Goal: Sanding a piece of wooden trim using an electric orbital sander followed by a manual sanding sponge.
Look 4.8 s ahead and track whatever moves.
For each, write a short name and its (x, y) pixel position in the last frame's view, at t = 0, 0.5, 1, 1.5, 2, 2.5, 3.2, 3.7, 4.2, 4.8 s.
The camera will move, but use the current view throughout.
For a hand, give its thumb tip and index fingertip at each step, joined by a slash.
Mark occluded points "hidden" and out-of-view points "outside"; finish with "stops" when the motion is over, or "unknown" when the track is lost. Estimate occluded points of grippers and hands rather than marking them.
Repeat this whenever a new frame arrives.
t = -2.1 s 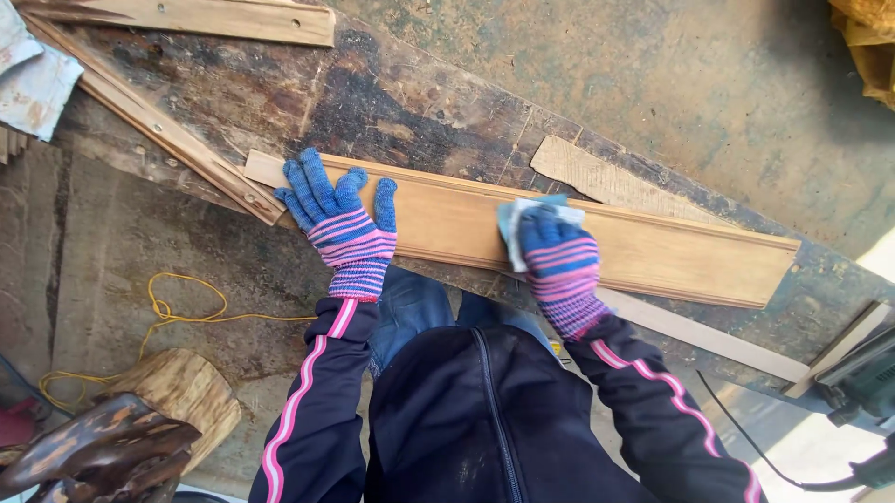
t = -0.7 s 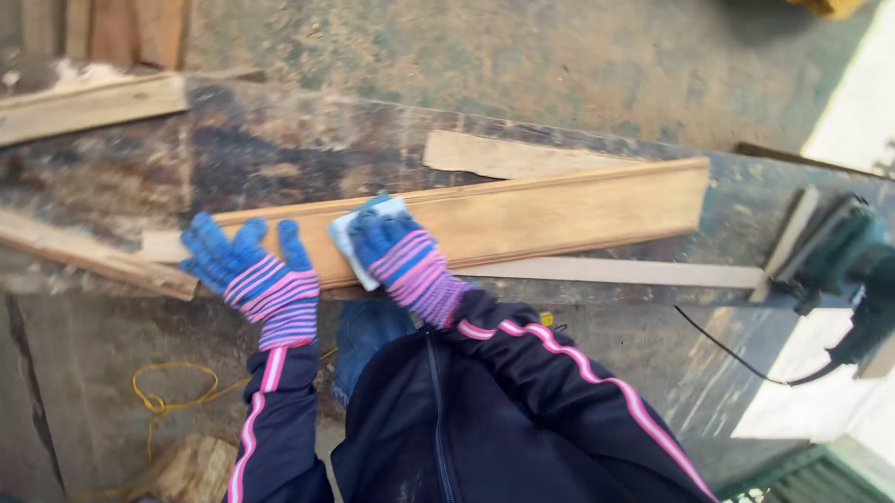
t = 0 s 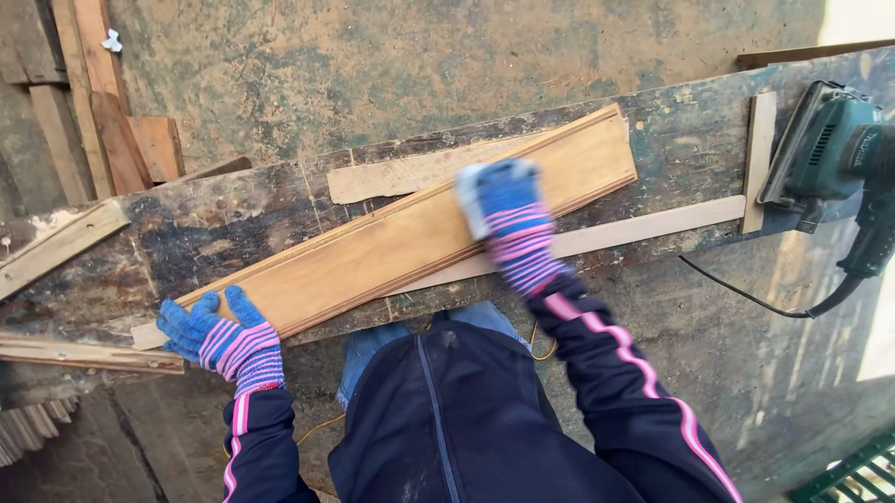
wide wooden trim board with grooved edges: (410, 235) (410, 241) (409, 246) (405, 254) (405, 247) (407, 250) (409, 245) (407, 247) (410, 246) (413, 237)
pale blue sanding sponge: (489, 196) (503, 193) (539, 174) (466, 210) (543, 169) (518, 223) (385, 289) (389, 270) (502, 220) (505, 237)
left hand: (239, 288)/(213, 297) (241, 292)/(213, 300) (239, 296)/(212, 303) (240, 299)/(212, 303) (238, 297)/(212, 302) (273, 303)/(193, 283) (278, 310)/(198, 283) (278, 314)/(197, 285) stops
right hand: (487, 198)/(488, 181) (490, 205)/(487, 189) (520, 188)/(521, 162) (463, 219)/(465, 186) (535, 176)/(540, 160) (497, 222)/(500, 207) (411, 283)/(402, 259) (407, 269)/(399, 240) (501, 207)/(502, 205) (516, 234)/(514, 212)

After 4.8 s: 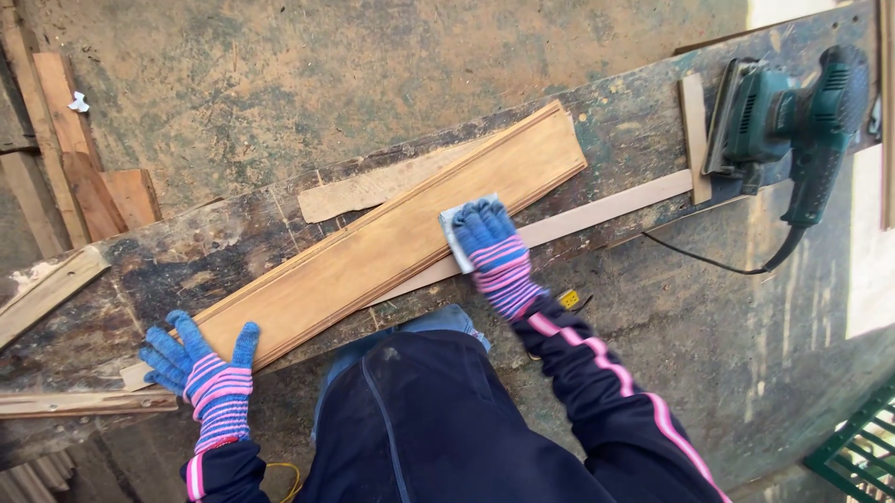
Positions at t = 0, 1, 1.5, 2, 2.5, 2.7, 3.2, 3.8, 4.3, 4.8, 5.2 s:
wide wooden trim board with grooved edges: (387, 245) (366, 259) (363, 255) (354, 258) (364, 250) (377, 241) (422, 224) (425, 228) (417, 230) (417, 235) (412, 241)
pale blue sanding sponge: (471, 229) (322, 327) (280, 352) (283, 349) (356, 308) (336, 318) (442, 255) (464, 244) (501, 219) (505, 218) (451, 248)
left hand: (257, 333)/(171, 317) (206, 345)/(171, 309) (210, 356)/(180, 324) (203, 355)/(173, 325) (216, 340)/(185, 310) (212, 338)/(175, 312) (227, 332)/(192, 299) (251, 346)/(180, 300) (250, 352)/(182, 310) (249, 354)/(182, 308) (243, 359)/(176, 313)
right hand: (481, 225)/(477, 204) (328, 338)/(314, 327) (288, 366)/(269, 353) (283, 365)/(266, 349) (351, 326)/(342, 312) (343, 332)/(324, 317) (429, 278)/(416, 264) (456, 264)/(445, 253) (488, 239)/(479, 227) (496, 236)/(490, 221) (459, 262)/(448, 243)

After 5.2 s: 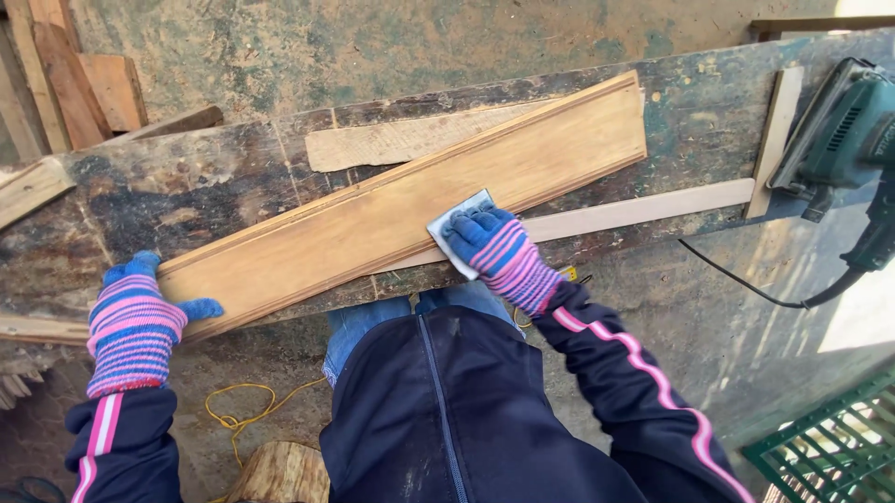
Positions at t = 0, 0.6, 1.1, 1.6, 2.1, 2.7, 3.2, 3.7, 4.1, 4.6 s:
wide wooden trim board with grooved edges: (417, 207) (414, 215) (405, 218) (390, 225) (379, 226) (379, 231) (373, 234) (234, 390) outside outside
pale blue sanding sponge: (460, 231) (463, 175) (466, 162) (617, 101) (608, 110) (607, 118) (593, 118) (489, 219) (189, 462) outside
left hand: (220, 315)/(147, 257) (217, 313)/(144, 253) (214, 313)/(143, 251) (220, 322)/(146, 262) (218, 320)/(121, 273) (217, 317)/(118, 291) (190, 322)/(118, 303) outside outside outside
right hand: (467, 247)/(458, 225) (446, 179)/(449, 168) (452, 188)/(444, 161) (586, 122)/(586, 102) (586, 138)/(578, 111) (591, 131)/(589, 115) (582, 149)/(576, 122) (496, 254)/(491, 211) (217, 478)/(161, 470) outside

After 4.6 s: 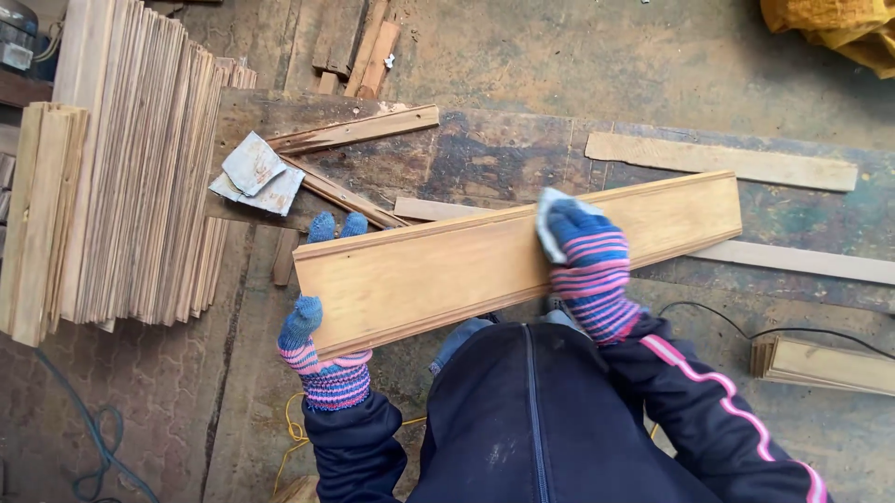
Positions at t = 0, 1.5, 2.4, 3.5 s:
wide wooden trim board with grooved edges: (524, 256) (562, 237) (546, 237) (561, 228)
pale blue sanding sponge: (562, 221) (439, 270) (535, 241) (425, 262)
left hand: (315, 307)/(328, 222) (318, 318)/(353, 244) (315, 290)/(355, 227) (277, 298)/(369, 216)
right hand: (549, 249)/(541, 218) (457, 282)/(435, 278) (528, 253)/(514, 234) (439, 274)/(412, 245)

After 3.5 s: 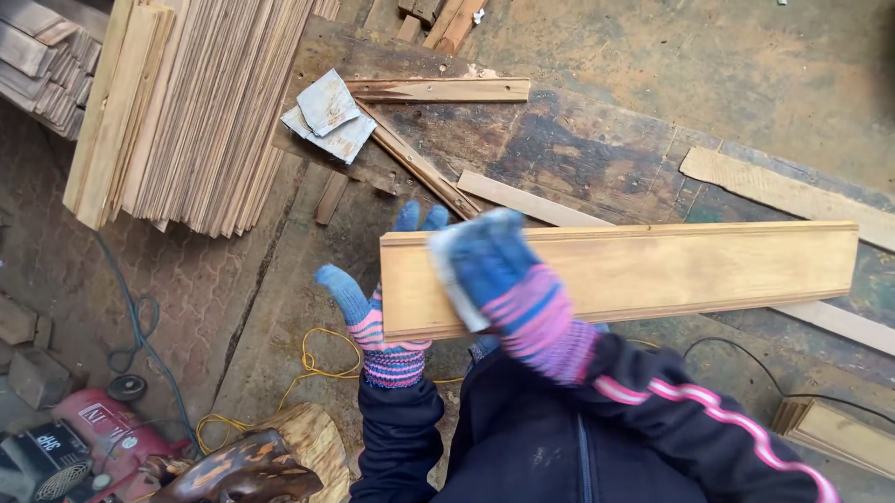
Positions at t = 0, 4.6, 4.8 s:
wide wooden trim board with grooved edges: (622, 272) (625, 268) (669, 273)
pale blue sanding sponge: (467, 271) (626, 252) (465, 273)
left hand: (313, 276)/(421, 210) (415, 289)/(428, 238) (371, 275)/(439, 233)
right hand: (478, 285)/(459, 252) (623, 272)/(611, 233) (473, 290)/(453, 262)

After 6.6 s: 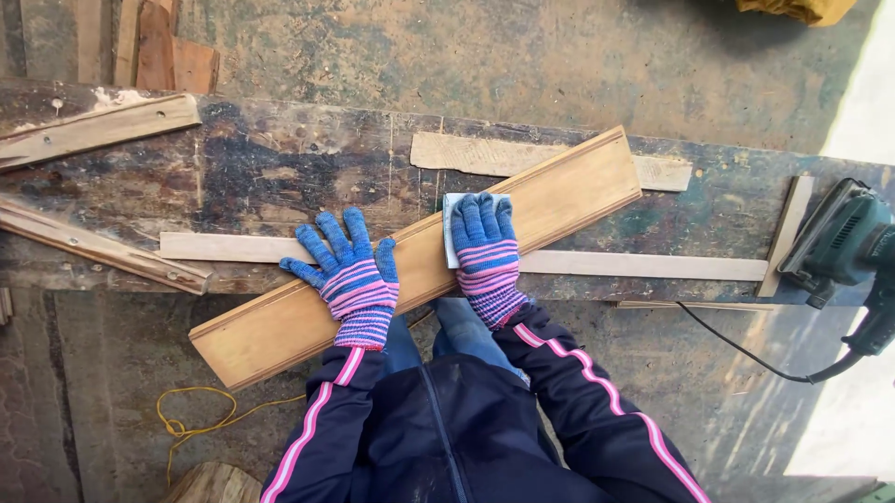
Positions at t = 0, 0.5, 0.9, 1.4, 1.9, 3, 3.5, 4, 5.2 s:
wide wooden trim board with grooved edges: (424, 257) (427, 255) (425, 255) (386, 310) (386, 310) (426, 261) (432, 257) (441, 260) (441, 258)
pale blue sanding sponge: (470, 225) (496, 213) (477, 221) (456, 208) (453, 219) (621, 162) (625, 191) (638, 179) (475, 277)
left hand: (393, 247)/(350, 212) (393, 242)/(352, 206) (393, 241)/(351, 206) outside unknown
right hand: (475, 232)/(479, 197) (502, 228)/(495, 198) (483, 237)/(480, 202) (450, 229)/(438, 204) (449, 232)/(437, 213) (588, 183)/(590, 151) (602, 204)/(609, 178) (600, 196)/(604, 184) (487, 289)/(475, 257)

